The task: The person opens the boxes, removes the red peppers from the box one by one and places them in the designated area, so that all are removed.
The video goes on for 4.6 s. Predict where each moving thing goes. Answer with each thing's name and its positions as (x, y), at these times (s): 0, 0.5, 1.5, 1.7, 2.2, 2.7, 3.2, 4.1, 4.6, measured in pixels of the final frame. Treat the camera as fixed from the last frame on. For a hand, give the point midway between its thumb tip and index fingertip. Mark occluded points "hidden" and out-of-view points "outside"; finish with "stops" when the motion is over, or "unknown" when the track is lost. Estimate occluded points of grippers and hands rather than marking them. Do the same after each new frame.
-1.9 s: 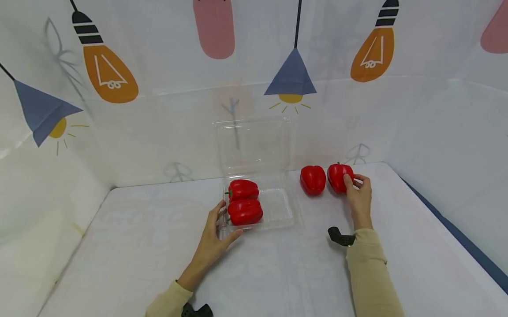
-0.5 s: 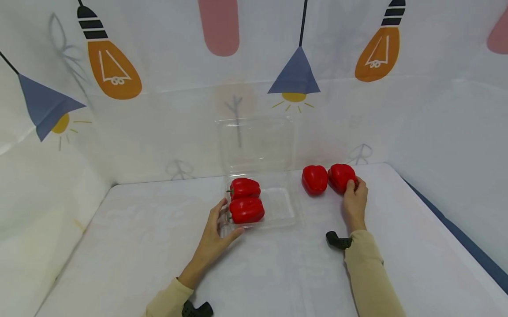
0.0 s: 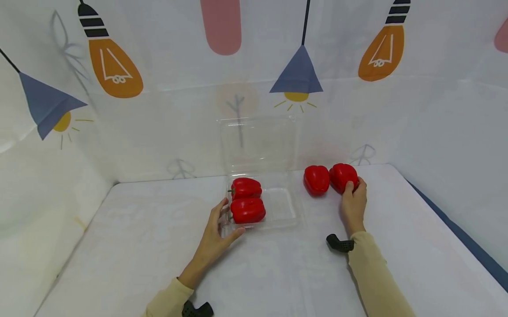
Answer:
right hand: (360, 180) (365, 178) (330, 167) (311, 173) (272, 199) (259, 206) (250, 210) (249, 211) (251, 207)

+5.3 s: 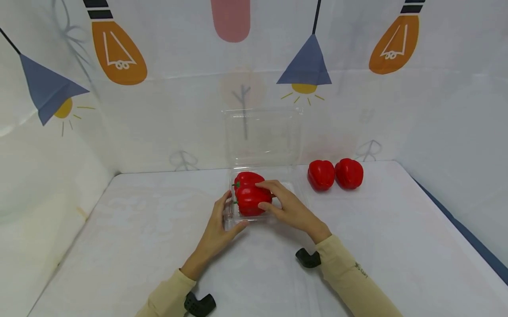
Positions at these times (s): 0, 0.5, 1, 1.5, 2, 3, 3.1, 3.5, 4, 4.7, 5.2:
red bell pepper: (253, 200) (255, 197) (259, 191) (268, 188) (275, 187) (292, 185) (294, 185) (300, 184) (309, 184) (320, 188) (326, 192)
right hand: (257, 198) (260, 195) (265, 192) (273, 189) (280, 188) (299, 188) (301, 187) (308, 187) (315, 186) (326, 189) (331, 192)

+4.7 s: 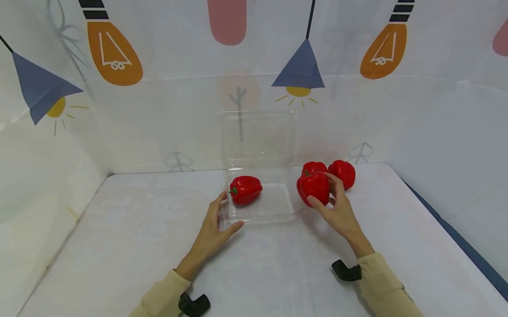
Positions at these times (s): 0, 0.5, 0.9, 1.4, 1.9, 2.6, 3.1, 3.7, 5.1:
red bell pepper: (314, 188) (319, 193) (323, 197) (325, 202) stops
right hand: (319, 189) (324, 193) (326, 196) (330, 198) (329, 199) (328, 198) (334, 192) (311, 197) (269, 207)

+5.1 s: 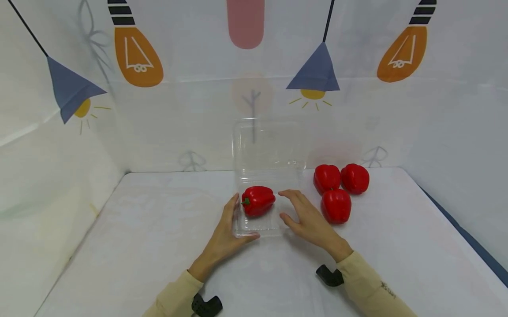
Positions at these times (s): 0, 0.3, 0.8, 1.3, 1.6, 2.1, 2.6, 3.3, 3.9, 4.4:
red bell pepper: (258, 201) (258, 201) (258, 201) (257, 201) (257, 202) (261, 201) (268, 199) (281, 195) (299, 195) (309, 196)
right hand: (281, 209) (276, 209) (265, 202) (257, 202) (257, 202) (261, 201) (268, 201) (284, 197) (304, 194) (315, 193)

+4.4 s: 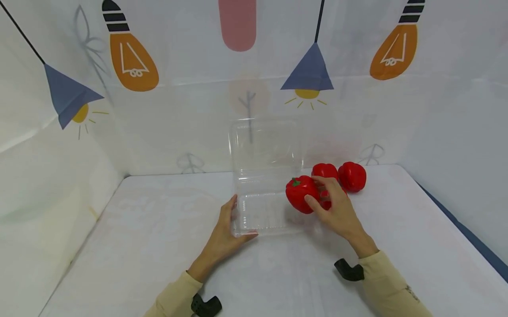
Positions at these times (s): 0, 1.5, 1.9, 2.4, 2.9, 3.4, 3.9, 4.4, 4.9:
red bell pepper: (303, 194) (337, 186) (349, 186) (359, 188) (363, 192) (364, 196) (362, 200) stops
right hand: (311, 192) (350, 179) (363, 177) (375, 179) (376, 183) (378, 187) (375, 192) stops

